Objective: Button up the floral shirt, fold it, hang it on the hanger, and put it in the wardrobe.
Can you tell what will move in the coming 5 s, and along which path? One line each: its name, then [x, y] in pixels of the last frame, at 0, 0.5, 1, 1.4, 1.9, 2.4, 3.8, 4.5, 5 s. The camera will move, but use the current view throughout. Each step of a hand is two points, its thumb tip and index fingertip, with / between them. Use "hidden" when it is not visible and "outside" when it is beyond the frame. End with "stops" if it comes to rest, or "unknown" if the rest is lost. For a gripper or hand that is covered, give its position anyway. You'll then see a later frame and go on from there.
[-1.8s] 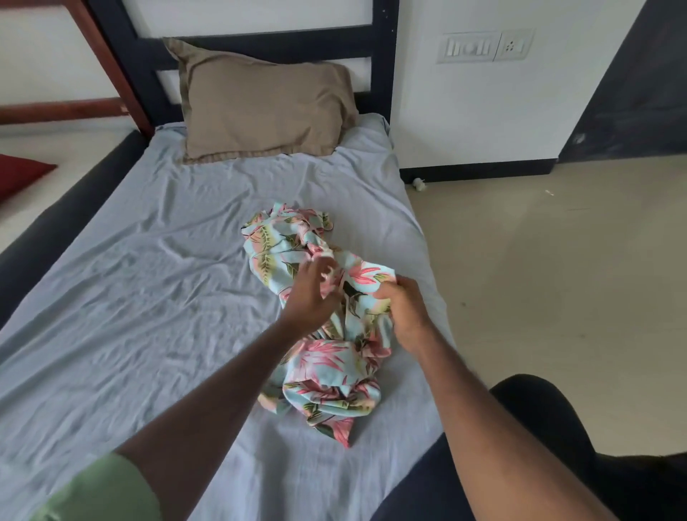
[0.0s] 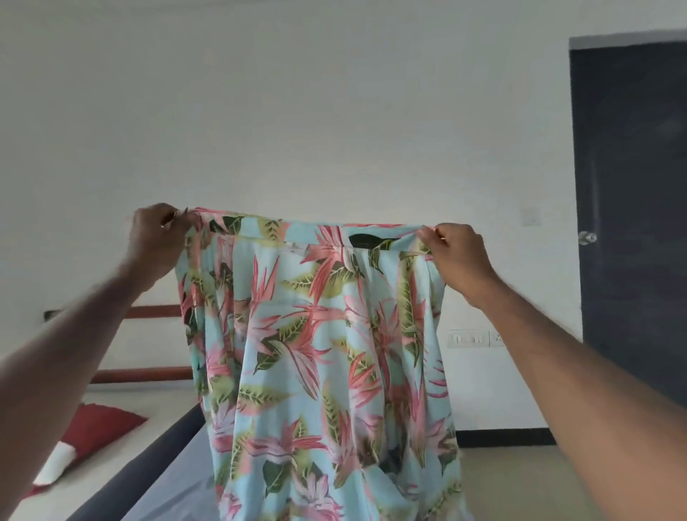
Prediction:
light blue floral shirt: [320, 371] [331, 469] outside outside outside outside outside outside outside

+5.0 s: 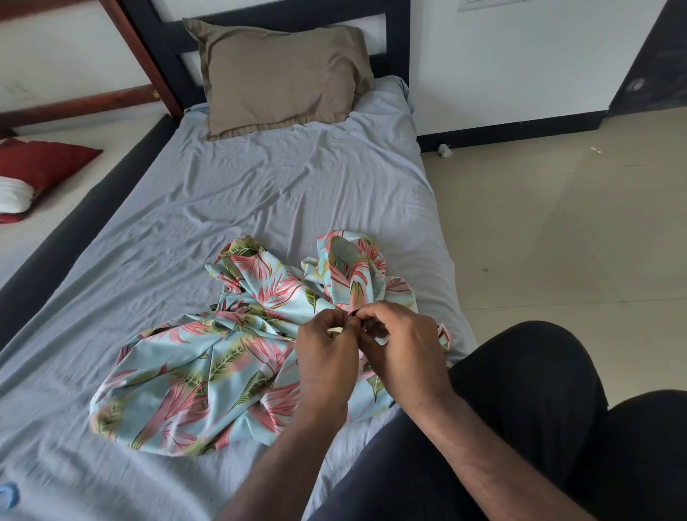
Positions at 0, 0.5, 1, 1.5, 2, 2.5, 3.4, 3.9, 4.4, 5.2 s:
light blue floral shirt: [270, 348] [268, 347] [267, 344] [281, 348] [281, 348] [280, 337] [268, 339] stops
left hand: [355, 319]/[367, 323] [352, 325]/[357, 319] [352, 305]/[361, 306] [289, 278]/[307, 265] [256, 247]/[263, 254] [313, 261]/[316, 253] [345, 301]/[348, 296] [340, 303]/[344, 298] [339, 306]/[352, 302] [336, 290]/[345, 299]
right hand: [351, 326]/[353, 314] [350, 324]/[353, 315] [365, 311]/[373, 295] [353, 314]/[359, 301] [370, 304]/[369, 302] [357, 269]/[366, 287] [345, 300]/[361, 316] [356, 304]/[346, 305] [347, 306]/[349, 305] [339, 308]/[353, 293]

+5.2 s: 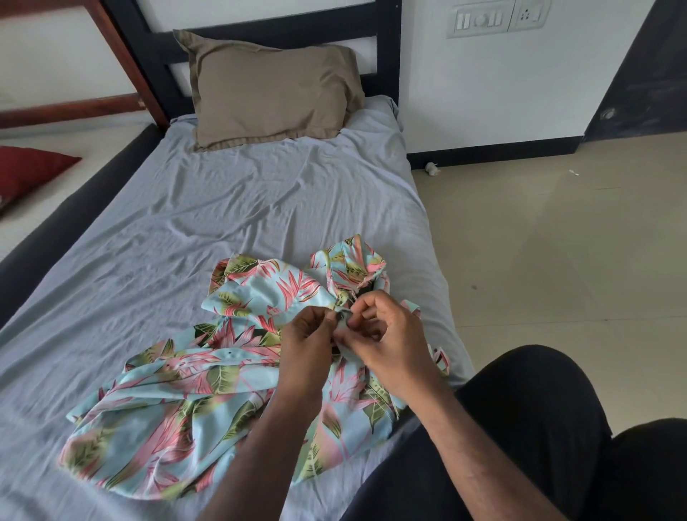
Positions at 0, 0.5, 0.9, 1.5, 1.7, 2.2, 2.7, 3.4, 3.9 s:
light blue floral shirt: [263, 367] [265, 363] [278, 366] [273, 369] [273, 372] [272, 381] [255, 377] [253, 373] [258, 372]
left hand: [333, 313]/[342, 322] [349, 380]/[332, 373] [292, 327]/[272, 332] [250, 313]/[257, 303] [287, 375]/[284, 358] [272, 343]/[280, 335] [320, 344]/[319, 322] [329, 330]/[332, 325] [328, 327]/[334, 333]
right hand: [337, 332]/[352, 317] [363, 325]/[362, 327] [370, 319]/[375, 327] [375, 326]/[383, 341] [378, 336]/[383, 349] [365, 339]/[365, 345] [354, 337]/[348, 333] [347, 327]/[343, 334] [346, 331]/[345, 332]

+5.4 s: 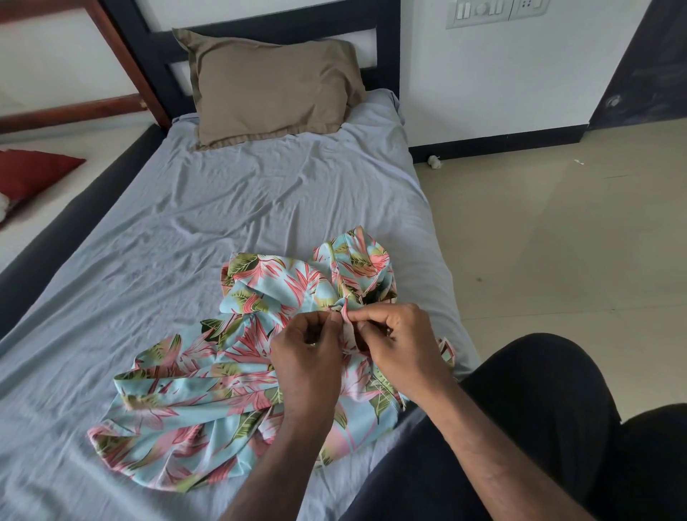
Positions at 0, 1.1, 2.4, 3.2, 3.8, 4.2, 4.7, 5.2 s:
light blue floral shirt: [266, 362] [268, 363] [296, 333] [277, 341] [270, 348] stops
left hand: [334, 313]/[341, 322] [340, 322]/[358, 323] [296, 204]/[300, 209] [343, 328]/[341, 323] [340, 323]/[343, 329] [336, 326]/[346, 340] [338, 324]/[351, 339] [342, 326]/[351, 343]
right hand: [359, 320]/[346, 309] [348, 328]/[349, 306] [385, 222]/[386, 233] [354, 324]/[367, 338] [354, 325]/[356, 340] [348, 332]/[342, 333] [349, 334]/[351, 334] [346, 329]/[355, 324]

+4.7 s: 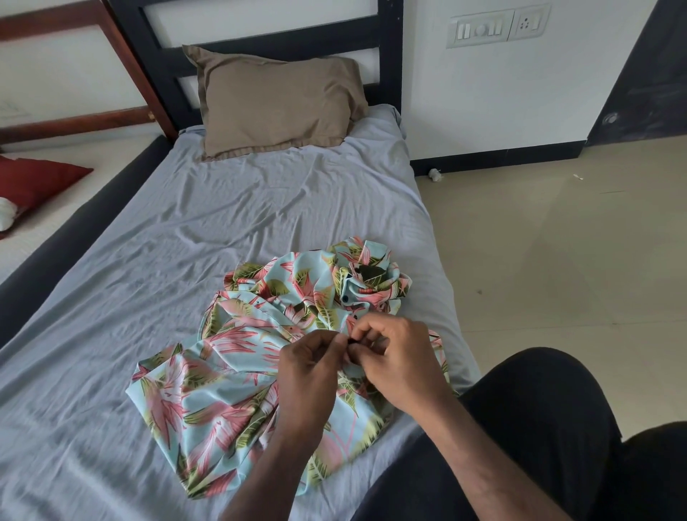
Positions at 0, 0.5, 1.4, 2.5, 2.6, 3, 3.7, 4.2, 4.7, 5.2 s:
light blue floral shirt: [274, 358] [275, 359] [294, 369] [281, 365] [280, 364] [279, 363] [275, 364] [276, 364] [277, 364] [301, 369]
left hand: [340, 336]/[353, 351] [344, 338]/[353, 355] [273, 327]/[263, 336] [347, 322]/[344, 309] [354, 322]/[352, 313] [359, 320]/[365, 317] [349, 325]/[353, 339] [348, 326]/[356, 345] [338, 318]/[346, 340] [306, 341]/[289, 348]
right hand: [351, 346]/[353, 346] [347, 341]/[356, 336] [379, 345]/[377, 346] [368, 329]/[364, 332] [368, 323]/[363, 324] [372, 318]/[369, 328] [367, 331]/[356, 318] [351, 342]/[347, 330] [350, 348]/[355, 327] [395, 297]/[408, 316]

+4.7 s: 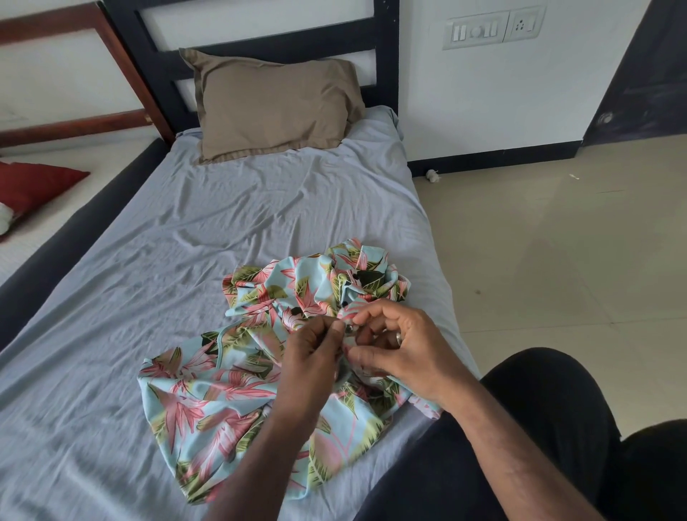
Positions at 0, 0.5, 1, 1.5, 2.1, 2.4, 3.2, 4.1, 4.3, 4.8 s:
light blue floral shirt: [277, 367] [301, 372] [299, 365] [282, 367] stops
left hand: [338, 320]/[346, 342] [306, 344]/[289, 351] [250, 289]/[262, 279] [341, 335]/[347, 320] [349, 340]/[353, 332] [350, 335]/[349, 334] [349, 337]/[352, 336] [349, 327]/[359, 336] stops
right hand: [350, 351]/[354, 329] [395, 299]/[408, 317] [385, 328]/[388, 335] [367, 311]/[372, 330] [355, 325]/[361, 344] [353, 330]/[352, 344] [360, 324]/[366, 335] [359, 331]/[358, 332] stops

